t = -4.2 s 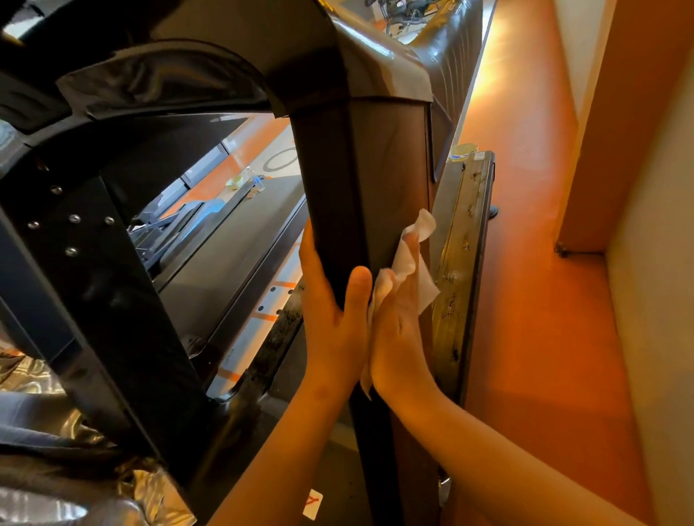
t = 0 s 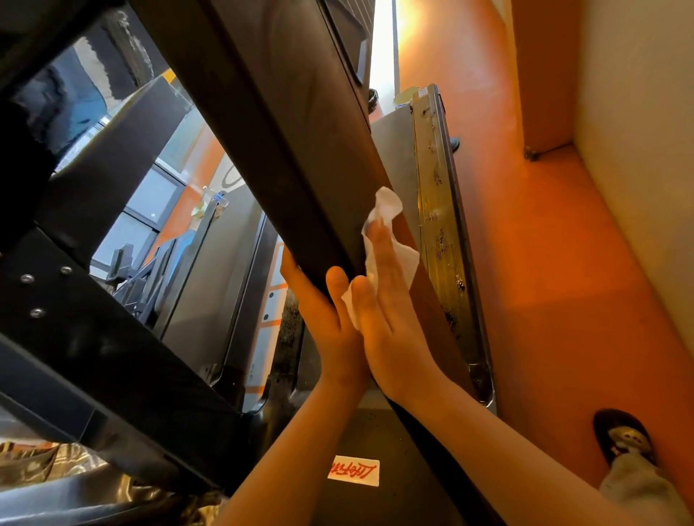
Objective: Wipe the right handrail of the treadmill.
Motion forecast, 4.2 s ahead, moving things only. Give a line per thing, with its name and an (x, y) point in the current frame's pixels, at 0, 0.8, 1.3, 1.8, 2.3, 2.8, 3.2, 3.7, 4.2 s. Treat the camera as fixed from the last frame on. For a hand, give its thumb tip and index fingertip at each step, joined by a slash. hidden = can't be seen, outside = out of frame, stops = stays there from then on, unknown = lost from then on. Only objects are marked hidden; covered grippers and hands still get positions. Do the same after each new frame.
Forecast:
white wet wipe: (385, 247) (382, 200) (415, 266) (406, 293) (427, 325) (440, 385) (427, 309) (433, 320) (429, 293)
left hand: (350, 263)/(317, 242) (332, 271)/(304, 242) (330, 276)/(306, 247) (377, 264)/(307, 239) (370, 269)/(303, 243) (391, 307)/(331, 286) (394, 308)/(331, 286) (393, 313)/(329, 288) (390, 312)/(329, 291)
right hand: (340, 281)/(358, 227) (358, 192)/(381, 160) (420, 242)/(392, 257) (388, 295)/(398, 246) (412, 325)/(415, 287) (437, 378)/(440, 328) (416, 313)/(421, 272) (413, 314)/(419, 284) (428, 278)/(426, 261)

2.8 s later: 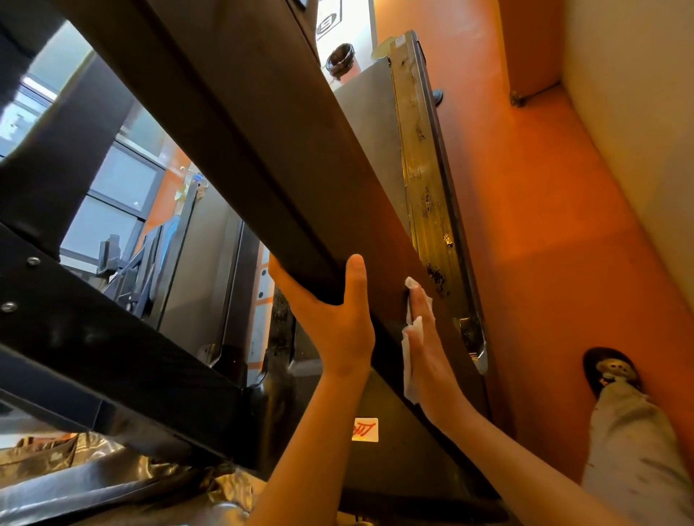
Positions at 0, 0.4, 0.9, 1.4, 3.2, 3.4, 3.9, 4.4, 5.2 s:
white wet wipe: (413, 334) (392, 256) (405, 270) (403, 245) (454, 392) (455, 403) (442, 331) (432, 305) (466, 362)
left hand: (354, 257)/(287, 241) (356, 258)/(287, 240) (354, 262)/(284, 242) (351, 261)/(285, 246) (421, 348)/(368, 328) (418, 348)/(365, 332) (419, 346)/(363, 328) (420, 348)/(367, 330) (428, 357)/(381, 352)
right hand: (407, 326)/(413, 277) (378, 260)/(385, 218) (381, 264)/(390, 235) (398, 226)/(399, 212) (452, 386)/(455, 350) (455, 382)/(455, 353) (439, 320)/(438, 299) (427, 295)/(430, 273) (463, 345)/(457, 343)

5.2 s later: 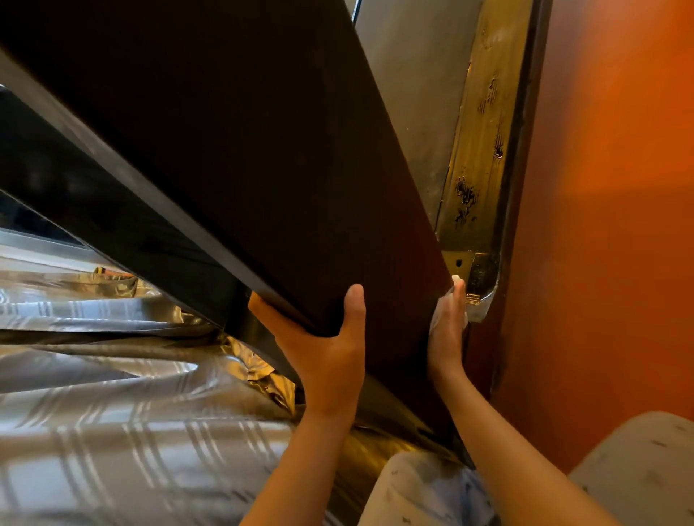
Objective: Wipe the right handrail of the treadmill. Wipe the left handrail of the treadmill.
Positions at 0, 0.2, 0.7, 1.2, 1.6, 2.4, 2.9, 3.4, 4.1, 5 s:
white wet wipe: (447, 306) (432, 298) (437, 341) (429, 362) (444, 396) (447, 326) (453, 379) (413, 355) (432, 358) hidden
left hand: (361, 291)/(283, 269) (361, 294)/(290, 269) (381, 330)/(309, 290) (381, 334)/(320, 301) (391, 347)/(339, 320) (393, 347)/(336, 319) (392, 346)/(335, 324) (371, 354)/(351, 327) (230, 431)/(248, 354) unknown
right hand: (445, 285)/(448, 280) (426, 283)/(451, 261) (426, 339)/(450, 309) (417, 367)/(443, 328) (438, 388)/(461, 367) (436, 311)/(459, 296) (445, 359)/(464, 354) (396, 342)/(428, 316) (479, 173)/(437, 273) unknown

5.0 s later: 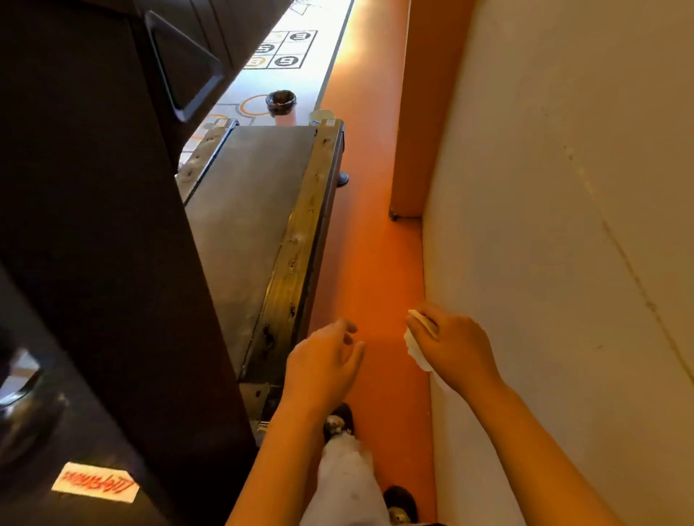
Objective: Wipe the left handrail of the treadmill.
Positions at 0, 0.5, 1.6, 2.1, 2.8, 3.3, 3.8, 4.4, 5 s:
white wet wipe: (420, 342) (369, 197) (346, 47) (293, 34) (304, 3) outside outside outside (153, 4)
left hand: (366, 336)/(359, 323) (334, 170)/(330, 165) (330, 42)/(328, 43) (280, 30)/(276, 29) (282, 7)/(280, 8) (282, 6)/(278, 7) outside (230, 1)/(227, 5) (151, 7)/(148, 11)
right hand: (409, 314)/(405, 319) (362, 172)/(365, 181) (336, 32)/(337, 41) (278, 23)/(280, 31) outside/(296, 3) outside outside outside (144, 2)/(150, 4)

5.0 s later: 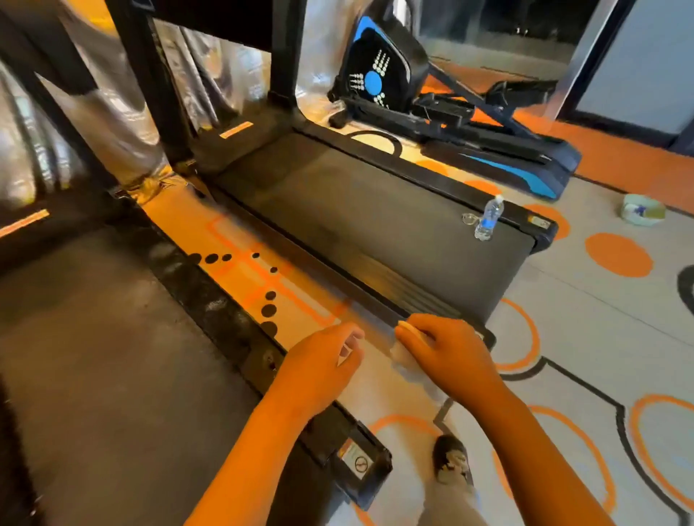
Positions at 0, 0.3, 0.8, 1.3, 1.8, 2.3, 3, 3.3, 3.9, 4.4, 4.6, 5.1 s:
white wet wipe: (407, 358) (471, 239) (356, 186) (211, 100) (141, 66) (100, 57) (28, 15) (23, 24) outside outside outside outside
left hand: (365, 342)/(368, 332) (419, 248)/(416, 241) (314, 200)/(312, 196) (183, 98)/(179, 100) (111, 51)/(104, 49) (77, 43)/(70, 41) (27, 16)/(24, 15) (21, 15)/(11, 5) outside outside outside outside
right hand: (399, 326)/(404, 346) (450, 212)/(462, 236) (329, 167)/(331, 179) (184, 83)/(201, 89) (115, 45)/(125, 60) (78, 39)/(83, 49) (9, 4)/(24, 5) (4, 13)/(22, 18) outside outside outside outside

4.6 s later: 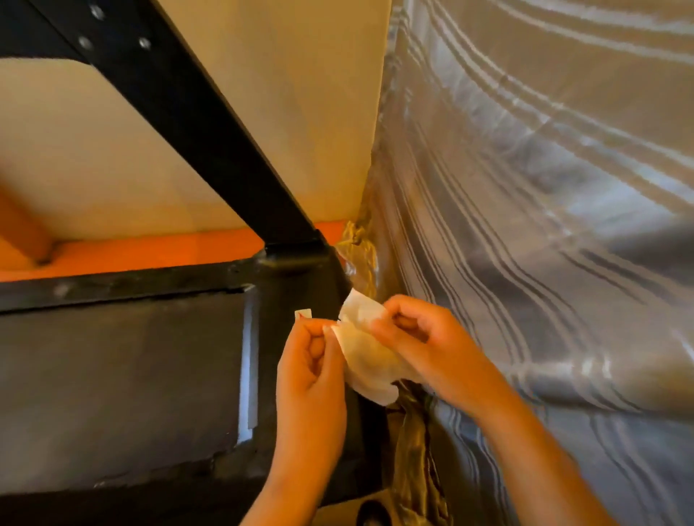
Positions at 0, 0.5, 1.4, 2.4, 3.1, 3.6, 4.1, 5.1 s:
white wet wipe: (370, 347) (266, 353) (43, 442) outside outside outside outside outside
left hand: (337, 331)/(349, 332) (236, 327)/(245, 324) outside outside outside outside outside outside
right hand: (365, 319)/(374, 337) (243, 321)/(227, 346) (15, 333)/(81, 347) outside outside outside outside outside

